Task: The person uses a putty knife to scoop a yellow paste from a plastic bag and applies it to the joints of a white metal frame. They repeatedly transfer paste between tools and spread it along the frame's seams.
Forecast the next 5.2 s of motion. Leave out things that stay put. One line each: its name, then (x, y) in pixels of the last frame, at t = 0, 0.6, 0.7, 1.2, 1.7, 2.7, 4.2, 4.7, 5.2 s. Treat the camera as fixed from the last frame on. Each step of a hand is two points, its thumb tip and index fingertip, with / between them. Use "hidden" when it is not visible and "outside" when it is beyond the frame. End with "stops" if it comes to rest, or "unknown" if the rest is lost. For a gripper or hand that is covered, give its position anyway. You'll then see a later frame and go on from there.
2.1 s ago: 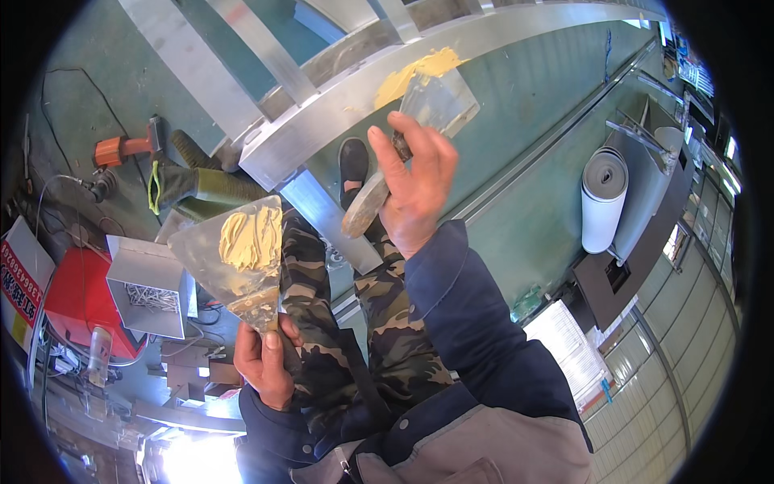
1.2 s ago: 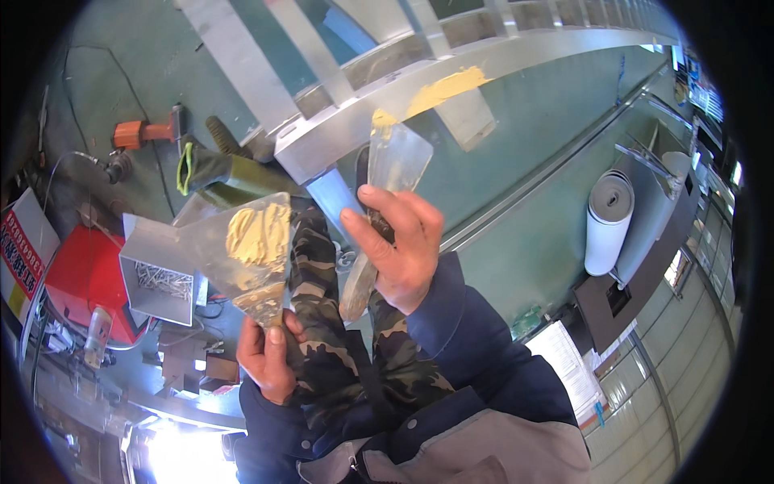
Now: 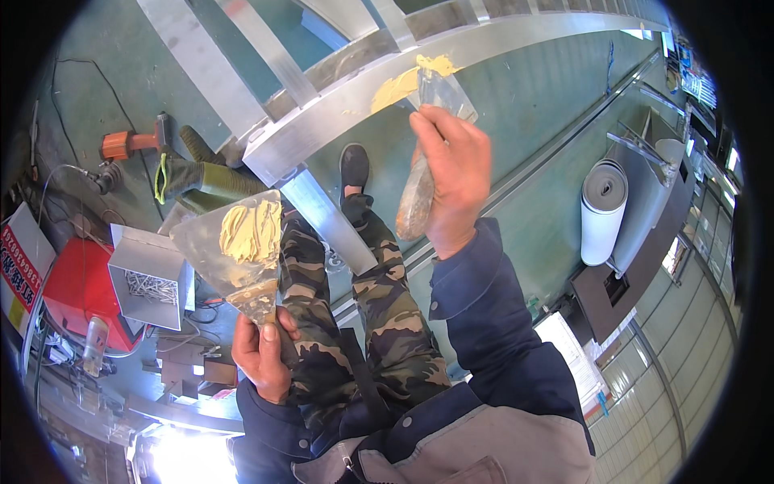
wide putty knife loaded with yellow paste: (244, 269) (241, 269) (242, 269) (255, 266) (310, 232) (326, 236) (292, 263) (286, 261) (284, 259)
putty knife with worn wooden handle: (433, 127) (381, 177) (401, 171) (469, 153) (427, 227) (489, 158) (426, 149) (441, 135) (422, 138)
left hand: (266, 325)/(274, 305) (262, 325)/(272, 306) (263, 324)/(272, 307) (276, 319)/(284, 298) (323, 291)/(326, 271) (345, 285)/(346, 266) (308, 305)/(313, 294) (304, 303)/(309, 295) (303, 303)/(305, 288)
right hand: (419, 154)/(415, 119) (372, 206)/(361, 170) (391, 197)/(386, 159) (485, 158)/(488, 130) (428, 229)/(436, 208) (494, 166)/(500, 144) (409, 187)/(396, 176) (420, 159)/(410, 142) (400, 172)/(389, 155)

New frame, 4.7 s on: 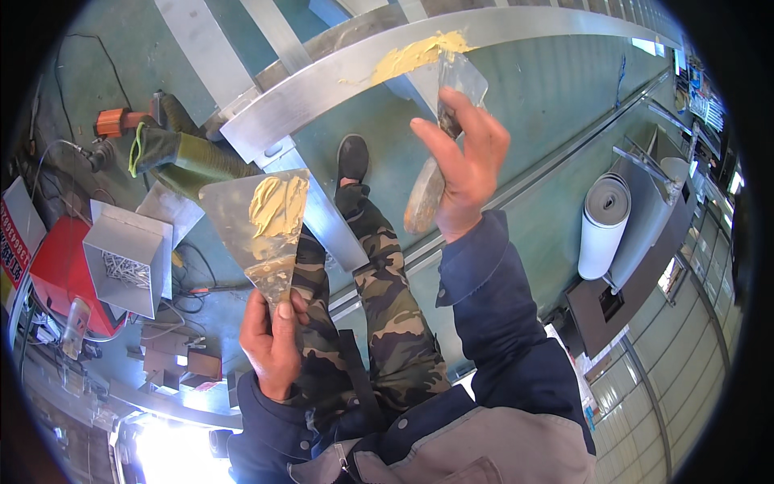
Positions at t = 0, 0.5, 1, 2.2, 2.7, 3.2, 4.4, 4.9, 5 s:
wide putty knife loaded with yellow paste: (266, 250) (264, 248) (260, 249) (294, 288) (309, 279) (315, 268) (317, 264) stops
putty knife with worn wooden handle: (450, 119) (428, 121) (405, 135) (483, 105) (469, 91) (481, 87) (471, 87) (479, 79) (482, 77)
left hand: (283, 299)/(290, 291) (282, 299)/(286, 282) (278, 300)/(282, 282) (321, 325)/(321, 306) (342, 320)/(337, 296) (347, 311)/(343, 287) (351, 306)/(345, 282) stops
right hand: (425, 144)/(415, 124) (401, 159)/(390, 137) (380, 179)/(368, 161) (503, 102)/(493, 88) (486, 83)/(476, 73) (502, 81)/(490, 69) (488, 80)/(478, 69) (496, 72)/(487, 63) (501, 71)/(491, 62)

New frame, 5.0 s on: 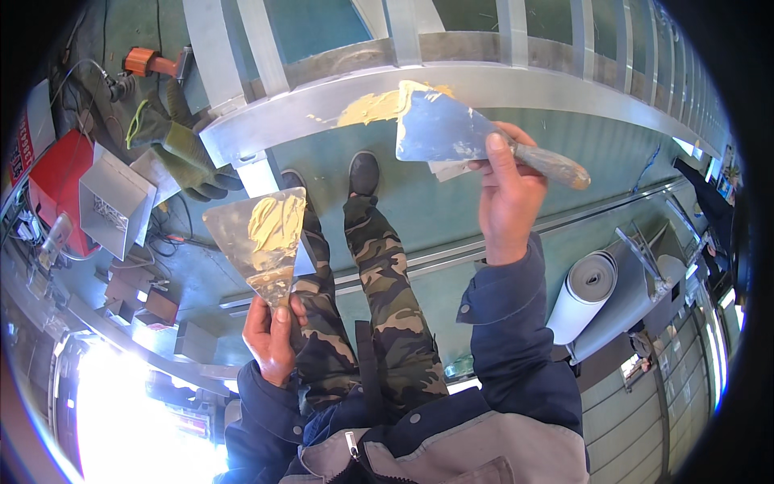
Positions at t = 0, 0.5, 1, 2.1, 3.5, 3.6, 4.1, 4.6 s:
wide putty knife loaded with yellow paste: (265, 260) (267, 260) (269, 259) (269, 255) (277, 255) (275, 256) (273, 255) (288, 246)
putty knife with worn wooden handle: (474, 137) (507, 138) (470, 155) (486, 134) (478, 125) (462, 118) (468, 114) (525, 153)
right hand: (494, 137)/(492, 123) (532, 140)/(527, 126) (481, 160)/(492, 136) (505, 134)/(509, 119) (501, 125)/(502, 108) (481, 116)/(483, 98) (486, 110)/(487, 94) (543, 161)/(545, 137)

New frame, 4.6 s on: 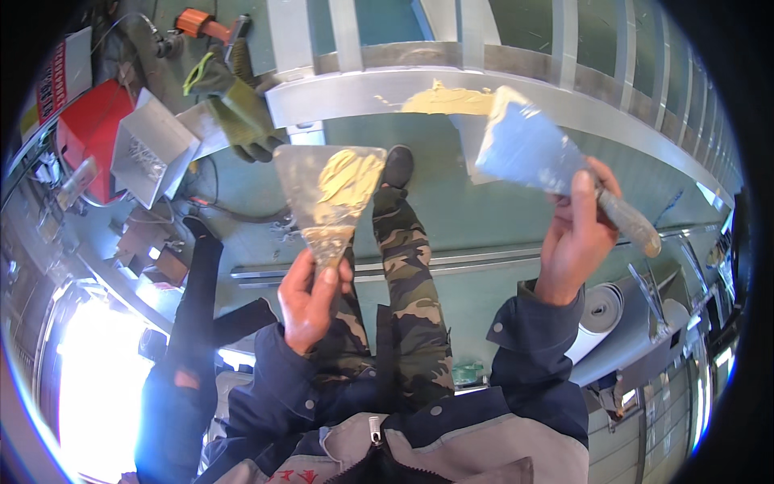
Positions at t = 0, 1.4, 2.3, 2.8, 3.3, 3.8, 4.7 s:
wide putty knife loaded with yellow paste: (328, 218) (323, 221) (259, 220) (251, 217) (249, 214) (256, 212) (248, 208)
putty knife with worn wooden handle: (561, 167) (517, 218) (451, 153) (458, 169) (463, 208) (469, 148) (407, 186)
left hand: (332, 269)/(339, 249) (327, 270)/(333, 254) (259, 264)/(267, 254) (252, 262)/(261, 251) (251, 260)/(260, 249) (256, 258)/(265, 245) (249, 254)/(258, 244)
right hand: (576, 177)/(581, 156) (514, 226)/(531, 205) (435, 161)/(425, 135) (438, 174)/(440, 145) (446, 188)/(461, 164) (461, 154)/(472, 126) (393, 180)/(407, 152)

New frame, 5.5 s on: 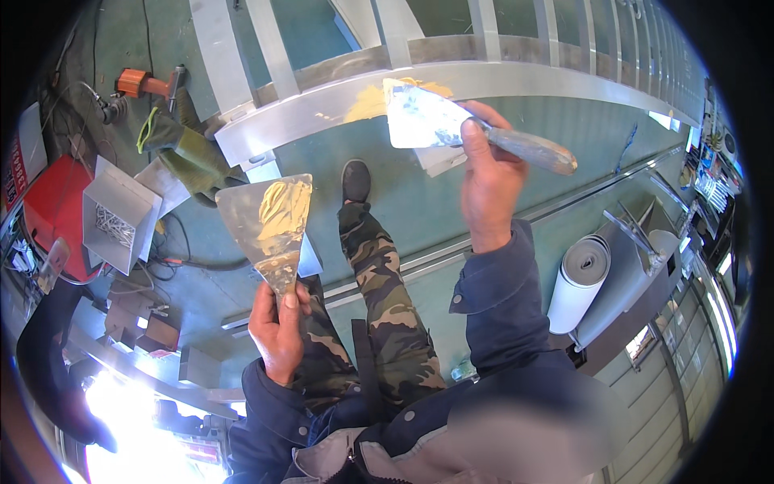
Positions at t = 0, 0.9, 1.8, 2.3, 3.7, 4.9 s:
wide putty knife loaded with yellow paste: (273, 246) (306, 233) (320, 237) (318, 246) (265, 269) hidden
putty knife with worn wooden handle: (460, 126) (496, 143) (413, 224) (395, 263) (431, 170) (429, 142)
left hand: (289, 292)/(295, 282) (321, 284)/(326, 269) (331, 287)/(333, 277) (318, 294)/(320, 280) (278, 308)/(283, 298) unknown
right hand: (468, 123)/(470, 102) (511, 148)/(507, 125) (414, 231)/(414, 213) (404, 263)/(399, 249) (422, 194)/(428, 189) (422, 162)/(428, 156)

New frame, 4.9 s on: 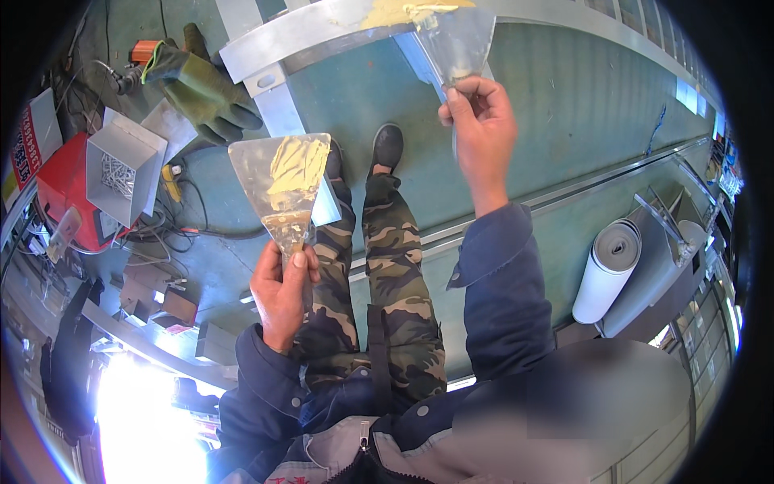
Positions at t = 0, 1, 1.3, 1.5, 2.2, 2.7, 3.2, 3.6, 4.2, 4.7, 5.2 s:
wide putty knife loaded with yellow paste: hidden (289, 198) (286, 197) (282, 194) (319, 201) (291, 219) (233, 222) (191, 187) (175, 163) (172, 157) (165, 157)
putty knife with worn wooden handle: (460, 70) (474, 58) (517, 64) (530, 98) (489, 169) (515, 156) (542, 95) (511, 61) (483, 54) (455, 55) (430, 63)
right hand: (454, 92)/(460, 86) (469, 76)/(474, 72) (506, 79)/(511, 76) (524, 104)/(530, 95) (503, 187)/(488, 155) (544, 163)/(519, 137) (561, 103)/(561, 96) (509, 59)/(520, 44) (478, 56)/(486, 28) (452, 62)/(457, 30) (427, 74)/(427, 28)

